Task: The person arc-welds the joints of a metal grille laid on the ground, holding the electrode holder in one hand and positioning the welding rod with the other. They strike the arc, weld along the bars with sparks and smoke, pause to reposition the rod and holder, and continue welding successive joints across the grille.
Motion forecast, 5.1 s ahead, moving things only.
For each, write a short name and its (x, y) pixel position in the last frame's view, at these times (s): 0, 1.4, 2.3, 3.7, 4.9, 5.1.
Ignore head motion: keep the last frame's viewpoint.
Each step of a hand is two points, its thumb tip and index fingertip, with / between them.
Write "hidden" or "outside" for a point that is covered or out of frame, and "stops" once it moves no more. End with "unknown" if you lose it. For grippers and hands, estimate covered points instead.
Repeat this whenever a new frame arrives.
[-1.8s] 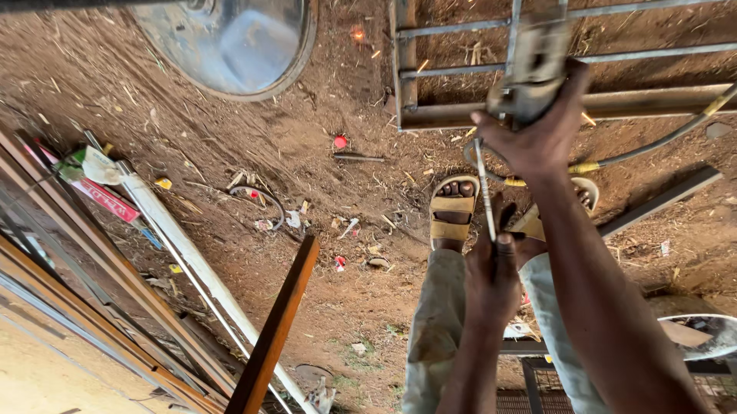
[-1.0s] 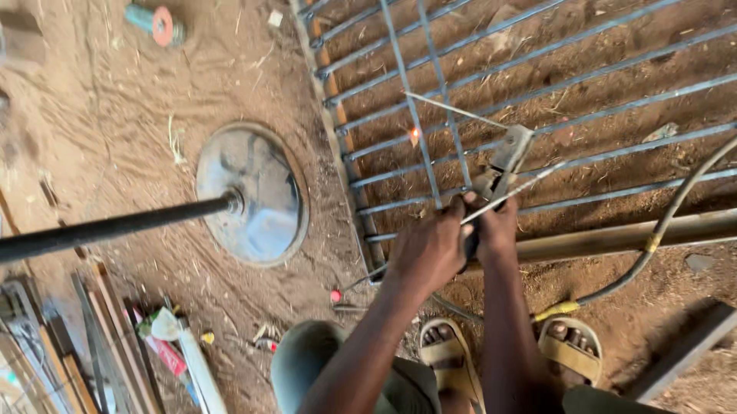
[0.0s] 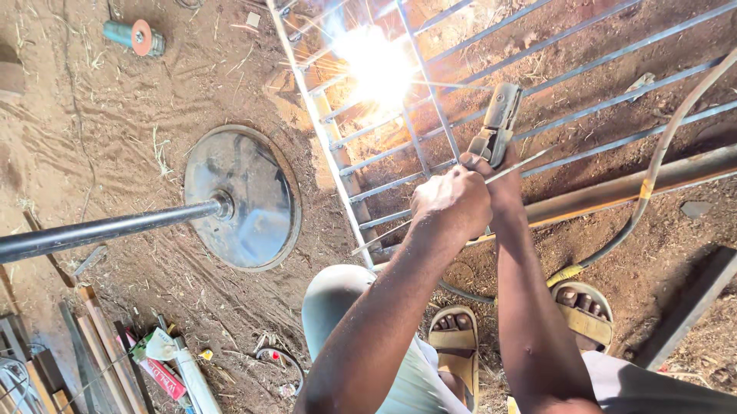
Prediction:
welding electrode holder: (495, 136) (494, 130) (495, 127) (517, 124) stops
long white welding rod: (478, 185) (481, 182) (479, 181) (495, 179) stops
left hand: (476, 201)/(469, 193) (480, 200)/(470, 189) (478, 198)/(468, 189) (486, 197)/(478, 186) (484, 195)/(470, 174) (483, 194)/(471, 177)
right hand: (466, 157)/(485, 141) (464, 151)/(483, 134) (461, 149)/(482, 130) (479, 151)/(502, 129) stops

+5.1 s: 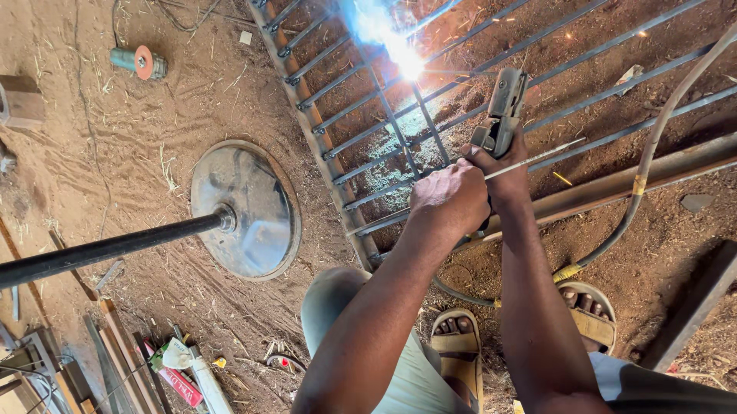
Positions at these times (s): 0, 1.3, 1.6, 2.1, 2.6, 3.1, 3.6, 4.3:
welding electrode holder: (501, 122) (420, 133) (421, 128) (419, 127) (418, 128) (418, 125) (415, 124) (403, 136)
long white welding rod: (484, 178) (181, 174) (165, 183) (171, 168) (175, 157) stops
left hand: (473, 196)/(462, 180) (189, 160)/(188, 126) (172, 166)/(168, 133) (174, 156)/(173, 120) (172, 147)/(170, 109) (170, 146)/(172, 106) (171, 146)/(174, 107) (176, 147)/(174, 111)
right hand: (466, 148)/(490, 125) (428, 159)/(429, 124) (426, 153)/(431, 119) (429, 156)/(431, 119) (429, 157)/(430, 118) (430, 156)/(432, 117) (428, 156)/(426, 111) (418, 164)/(414, 124)

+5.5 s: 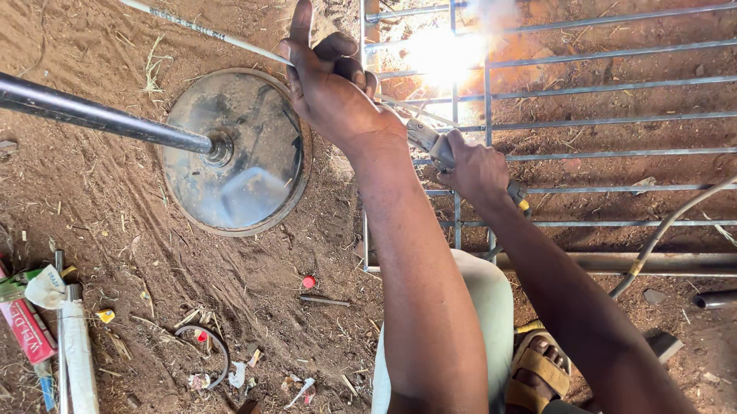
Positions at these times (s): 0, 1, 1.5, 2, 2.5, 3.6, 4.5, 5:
welding electrode holder: (440, 149) (438, 143) (438, 144) (440, 143) (441, 141) (496, 104) (494, 96) (492, 97)
long white welding rod: (274, 56) (270, 57) (267, 58) (269, 59) (279, 54) (445, 153) (463, 152) (458, 153)
left hand: (283, 45)/(301, 5) (283, 43)/(299, 10) (283, 45)/(299, 9) (281, 49)/(300, 10) (291, 43)/(312, 6) (444, 167)/(436, 130) (466, 154)/(455, 119) (459, 157)/(446, 127)
right hand: (441, 178)/(454, 147) (437, 174)/(453, 138) (438, 171)/(452, 136) (440, 173)/(453, 137) (438, 176)/(454, 140) (477, 101)/(499, 95) (462, 108)/(476, 102) (459, 107)/(477, 106)

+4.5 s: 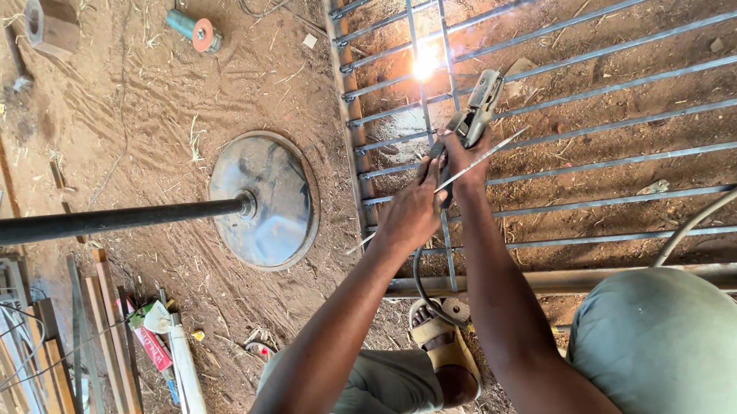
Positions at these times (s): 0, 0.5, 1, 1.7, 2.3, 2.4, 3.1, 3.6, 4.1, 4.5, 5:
welding electrode holder: (472, 121) (472, 120) (471, 118) (471, 118) (489, 117) (493, 120) (494, 118) stops
left hand: (444, 188)/(430, 155) (442, 189)/(428, 159) (441, 191)/(428, 163) (440, 190)/(426, 160) (447, 190)/(436, 157) stops
right hand: (447, 133)/(464, 122) (444, 133)/(466, 125) (445, 131)/(465, 117) (444, 131)/(463, 116) (459, 131)/(483, 119) (463, 130)/(489, 119) (462, 130)/(486, 120) (464, 129)/(485, 116) stops

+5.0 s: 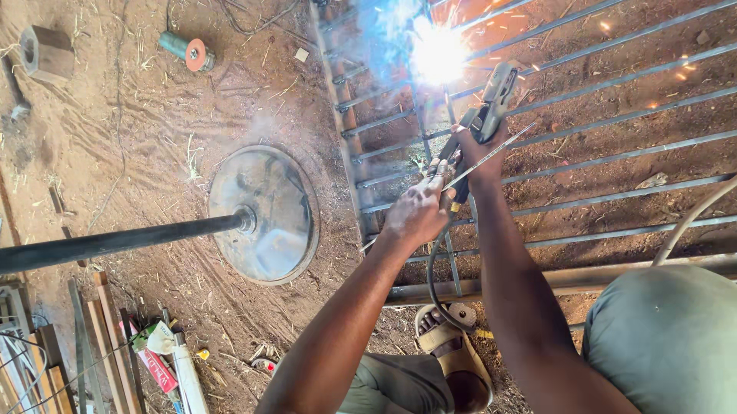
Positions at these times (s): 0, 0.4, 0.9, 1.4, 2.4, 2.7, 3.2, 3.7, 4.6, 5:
welding electrode holder: (486, 115) (472, 101) (426, 71) (445, 102) (453, 90) (450, 90) (449, 89) (448, 87) (436, 96) (434, 94)
long white welding rod: (449, 184) (431, 143) (143, 192) (143, 195) (148, 193) (152, 185) (152, 184) (160, 180) (156, 189) (158, 190)
left hand: (451, 190)/(437, 160) (427, 156)/(429, 147) (178, 200)/(194, 158) (145, 188)/(176, 146) (129, 190)/(169, 138) (134, 181)/(171, 129) (139, 182)/(177, 132) (145, 180)/(179, 130) (135, 183)/(168, 133) (134, 181)/(167, 131)
right hand: (458, 129)/(480, 115) (431, 127)/(471, 88) (434, 96)/(415, 54) (453, 128)/(460, 93) (457, 122)/(476, 94) (457, 120)/(471, 93) (458, 120)/(474, 90) (451, 117)/(459, 75) (441, 125)/(455, 95) (440, 122)/(455, 92)

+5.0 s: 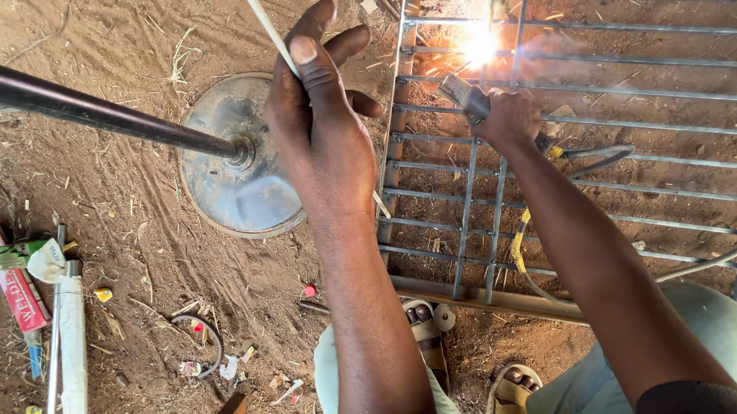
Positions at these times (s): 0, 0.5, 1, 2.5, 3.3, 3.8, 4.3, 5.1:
welding electrode holder: (476, 105) (474, 103) (475, 101) (535, 78) (530, 81) (534, 72) (533, 73) (628, 158)
long white welding rod: (293, 68) (298, 65) (303, 58) (258, 37) (249, 25) (254, 34) (260, 31) (383, 128)
left hand: (300, 41)/(326, 2) (302, 35)/outside (310, 31)/outside (320, 89)/(312, 78) (310, 91)/(303, 82) (312, 92)/(304, 82) (317, 92)/(309, 83) (409, 154)/(413, 141)
right hand: (470, 133)/(494, 111) (470, 130)/(490, 99) (468, 131)/(489, 108) (527, 64)/(527, 69) (524, 65)/(520, 67) (526, 62)/(524, 69) (525, 61)/(521, 65) (582, 165)/(608, 154)

